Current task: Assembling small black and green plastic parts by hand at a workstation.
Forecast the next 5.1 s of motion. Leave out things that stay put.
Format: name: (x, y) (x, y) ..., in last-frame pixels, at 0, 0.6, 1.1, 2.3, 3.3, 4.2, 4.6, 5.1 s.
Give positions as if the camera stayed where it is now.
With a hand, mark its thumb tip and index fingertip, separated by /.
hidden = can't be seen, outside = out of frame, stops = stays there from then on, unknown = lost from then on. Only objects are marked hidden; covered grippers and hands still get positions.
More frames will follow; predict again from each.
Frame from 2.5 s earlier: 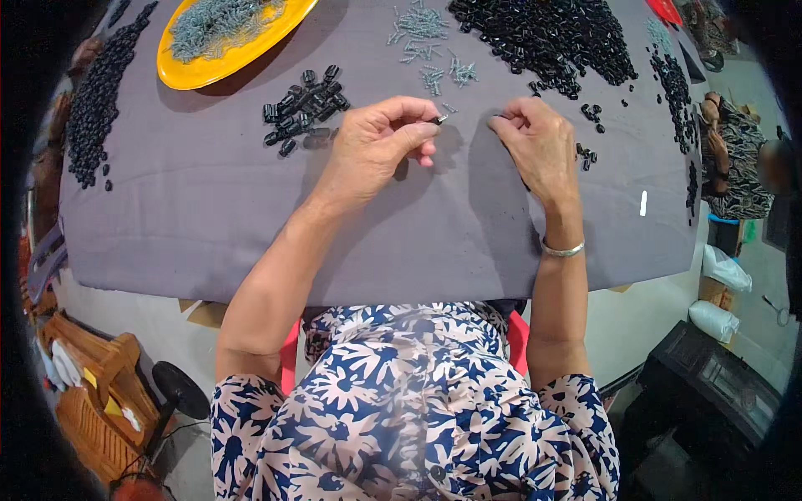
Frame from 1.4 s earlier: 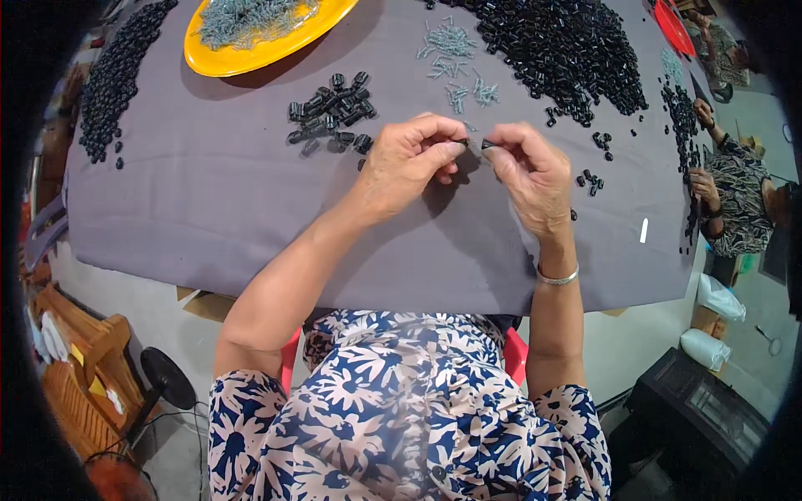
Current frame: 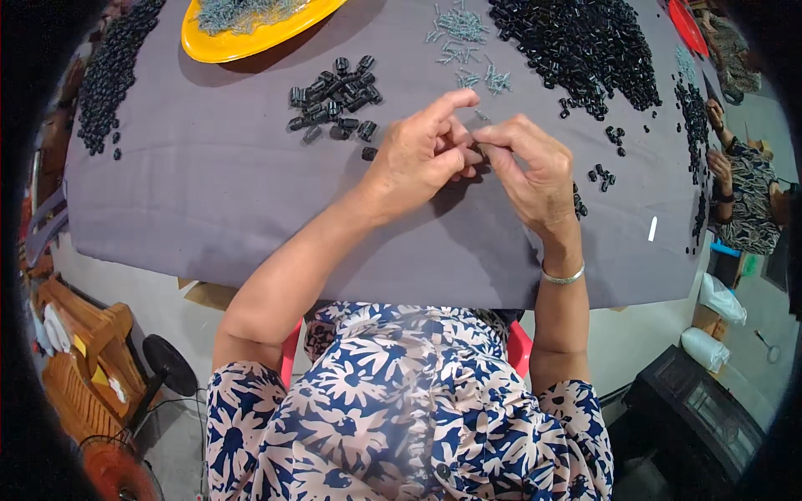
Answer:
left hand: (469, 152)/(478, 105) (461, 175)/(481, 111) (460, 179)/(485, 116) (377, 159)/(387, 149) (480, 173)/(489, 161) (484, 169)/(493, 154) (479, 166)/(486, 156) (471, 203)/(475, 190)
right hand: (491, 144)/(484, 135) (489, 177)/(484, 173) (478, 172)/(484, 177) (521, 209)/(517, 211) (547, 111)/(551, 105) (552, 126)/(562, 125) (502, 179)/(500, 169) (488, 208)/(496, 211)

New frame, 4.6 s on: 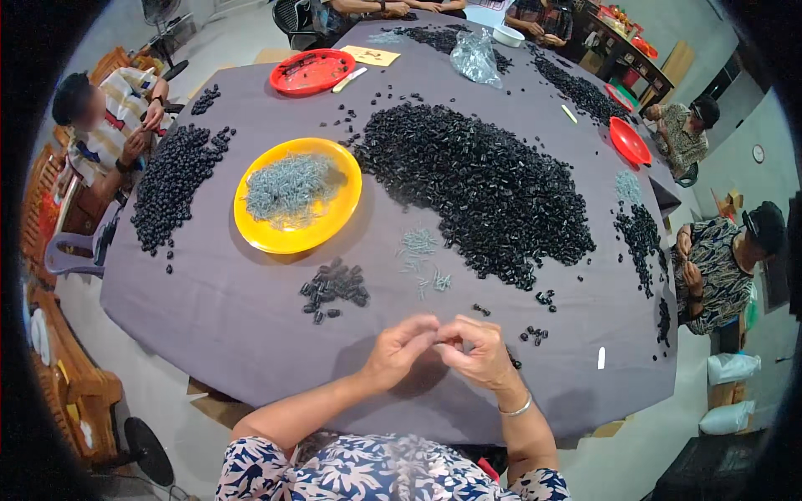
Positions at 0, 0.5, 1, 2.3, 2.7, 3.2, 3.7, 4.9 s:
small black plastic plug: hidden (431, 361) (414, 317) (409, 304) (412, 306) (410, 304) (404, 301) (424, 330)
green plastic pin: hidden hidden (441, 301) (418, 306) (416, 305) (413, 304) (408, 298) (431, 330)
left hand: (431, 335)/(437, 328) (423, 360)/(427, 352) (411, 317)/(420, 315) (404, 304)/(410, 299) (408, 306)/(412, 300) (407, 308)/(411, 301) (400, 305)/(403, 293) (421, 333)/(425, 331)
right hand: (443, 343)/(441, 337) (436, 364)/(441, 365) (448, 303)/(449, 300) (429, 305)/(421, 301) (425, 302)/(421, 300) (420, 304)/(417, 302) (426, 299)/(422, 285) (497, 340)/(495, 335)

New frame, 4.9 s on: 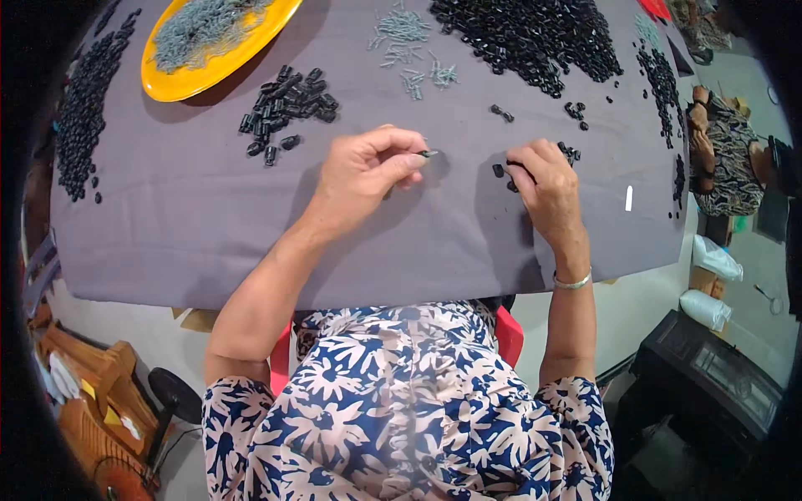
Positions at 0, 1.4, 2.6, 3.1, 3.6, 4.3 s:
black plastic cap: (513, 164) (445, 144) (430, 155) hidden hidden hidden
left hand: (420, 158)/(425, 155) (421, 154)/(426, 147) (418, 163)/(419, 105) (417, 173)/(426, 123) (420, 179)/(438, 125) (413, 185)/(429, 127)
right hand: (518, 166)/(516, 159) (454, 148)/(448, 136) (444, 155)/(432, 146) (449, 177)/(433, 171) (445, 178)/(432, 175) (426, 172)/(439, 178)

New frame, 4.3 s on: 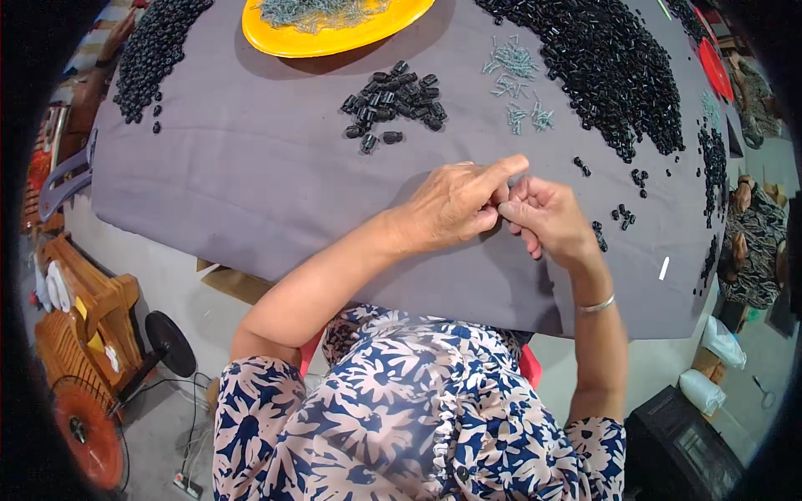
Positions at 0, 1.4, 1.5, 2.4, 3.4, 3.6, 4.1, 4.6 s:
small black plastic plug: (578, 162) (578, 162) (578, 162) (528, 181) (481, 109) (492, 131) (512, 155) (514, 160)
left hand: (490, 210)/(522, 162) (452, 135)/(462, 116) (490, 167)/(505, 151) (517, 184)/(526, 174) (475, 112)/(481, 108) (489, 132)/(492, 129) (508, 156)/(512, 152) (507, 162)/(511, 159)
right hand: (504, 200)/(513, 208) (600, 204)/(599, 201) (605, 177)/(605, 172) (531, 186)/(535, 182) (532, 155)/(530, 146) (508, 161)/(511, 148) (530, 149)/(527, 152) (528, 155)/(528, 156)

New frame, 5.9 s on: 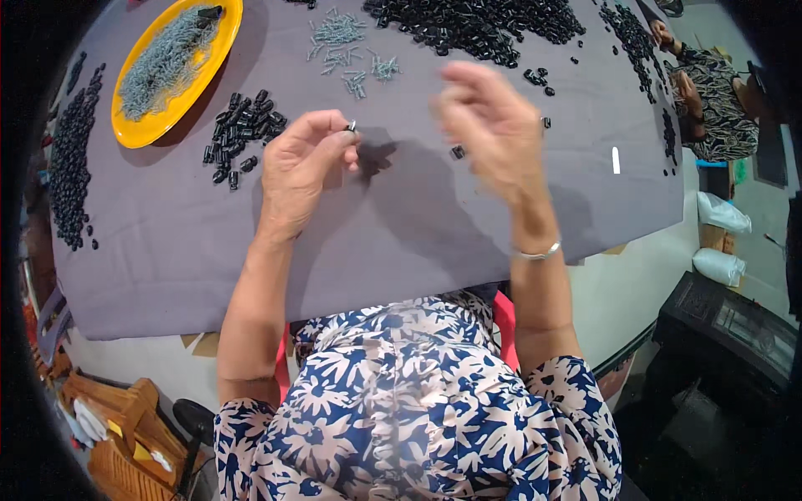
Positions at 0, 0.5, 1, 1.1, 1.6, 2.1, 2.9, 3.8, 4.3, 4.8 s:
small black plastic plug: (350, 128) (366, 129) (377, 131) (378, 130) (379, 128) (383, 131) hidden hidden hidden hidden
green plastic pin: (353, 124) (372, 125) (386, 127) (385, 126) (385, 124) hidden hidden hidden hidden hidden
black plastic cap: hidden (477, 146) (485, 144) (483, 140) (397, 123) (387, 131) (382, 138) hidden hidden hidden
left hand: (349, 136)/(351, 125) (360, 132)/(366, 122) (373, 139)/(380, 131) (374, 137)/(380, 129) (373, 134)/(382, 125) (375, 141)/(384, 131) (376, 148)/(370, 96) (381, 171)/(388, 113) (385, 175)/(392, 117) (387, 165)/(394, 120)
right hand: (447, 102)/(439, 91) (494, 147)/(493, 138) (488, 146)/(482, 138) (489, 140)/(482, 133) (414, 114)/(400, 110) (404, 122)/(392, 116) (400, 125)/(388, 125) (398, 161)/(407, 158) (392, 166)/(406, 164) (393, 170)/(405, 168)

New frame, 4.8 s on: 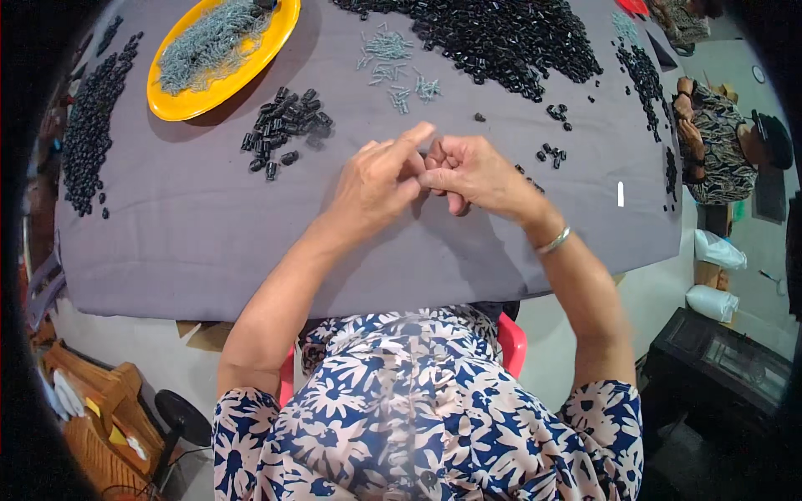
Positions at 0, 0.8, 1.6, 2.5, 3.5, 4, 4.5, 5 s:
small black plastic plug: (480, 118) (476, 117) (408, 146) (389, 124) (400, 130) (402, 132) (400, 129) (396, 125)
green plastic pin: hidden hidden hidden (421, 92) (410, 128) (410, 132) (406, 126) hidden
left hand: (416, 179)/(429, 138) (407, 156)/(408, 147) (413, 158)/(413, 145) (384, 130)/(392, 123) (400, 135)/(405, 126) (400, 137)/(407, 130) (394, 130)/(403, 124) (392, 126)/(403, 120)
right hand: (421, 185)/(432, 184) (482, 116)/(486, 107) (423, 144)/(414, 144) (423, 93)/(423, 95) (417, 118)/(414, 119) (420, 118)/(417, 120) (414, 118)/(408, 121) (430, 108)/(427, 111)

